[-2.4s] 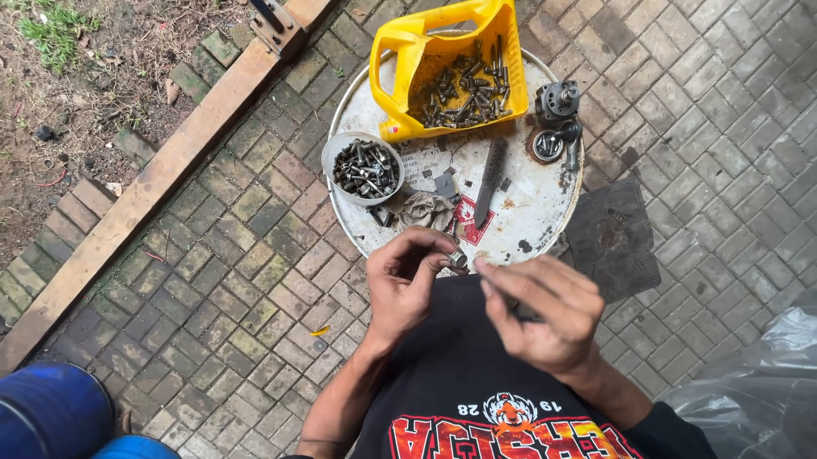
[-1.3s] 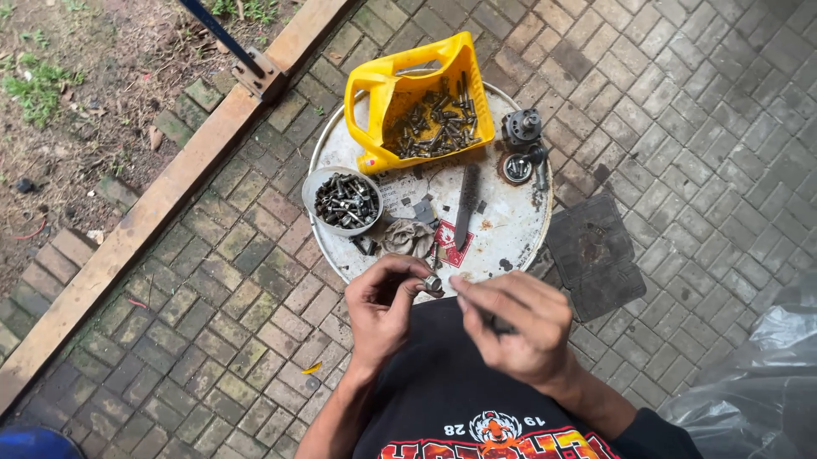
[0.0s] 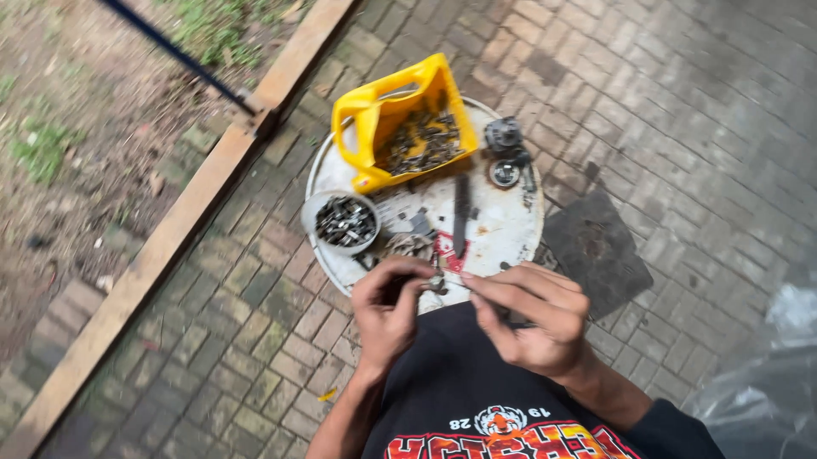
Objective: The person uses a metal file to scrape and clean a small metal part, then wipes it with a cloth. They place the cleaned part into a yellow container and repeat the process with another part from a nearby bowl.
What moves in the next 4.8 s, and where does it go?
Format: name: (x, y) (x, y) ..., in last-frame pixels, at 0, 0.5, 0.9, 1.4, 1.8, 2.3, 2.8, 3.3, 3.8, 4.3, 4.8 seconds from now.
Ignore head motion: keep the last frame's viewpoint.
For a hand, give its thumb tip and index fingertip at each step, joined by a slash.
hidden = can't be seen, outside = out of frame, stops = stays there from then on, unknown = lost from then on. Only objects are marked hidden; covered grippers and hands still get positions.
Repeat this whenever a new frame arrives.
thin metal file: (503, 311) (484, 309) (482, 308) (483, 308) (489, 310) (486, 309) (488, 304) (483, 305) (483, 307) stops
left hand: (417, 274)/(430, 275) (409, 270)/(423, 268) (409, 269)/(421, 269) (409, 272)/(419, 273) (406, 280)/(425, 274) (408, 276)/(423, 272) (422, 269)/(425, 272) (416, 269)/(419, 270) (418, 265)/(427, 271) (424, 273)/(436, 281) (426, 281)/(439, 293)
right hand: (473, 289)/(465, 283) (455, 287)/(446, 279) (455, 288)/(445, 280) (456, 286)/(445, 280) (462, 288)/(451, 282) (458, 291)/(449, 281) (460, 286)/(447, 276) (453, 288)/(442, 282) (455, 289)/(442, 283) (461, 299)/(449, 291) (461, 292)/(450, 285)

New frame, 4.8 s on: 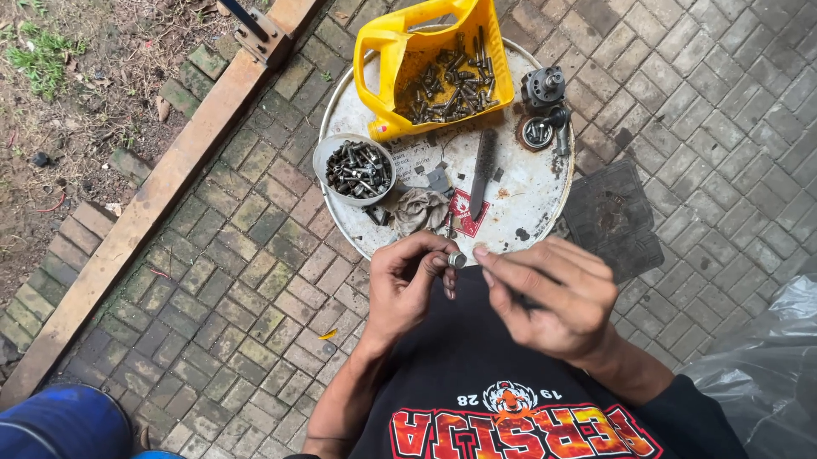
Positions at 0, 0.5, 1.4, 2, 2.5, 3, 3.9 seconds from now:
thin metal file: (516, 293) (518, 300) (529, 295) (525, 293) (514, 302) (546, 288) (519, 303)
right hand: (487, 270)/(475, 262) (489, 278)/(478, 270) (499, 271)/(488, 264) (495, 265)/(485, 258) (487, 277)/(471, 273) (521, 264)/(513, 254) (492, 281)/(485, 265)

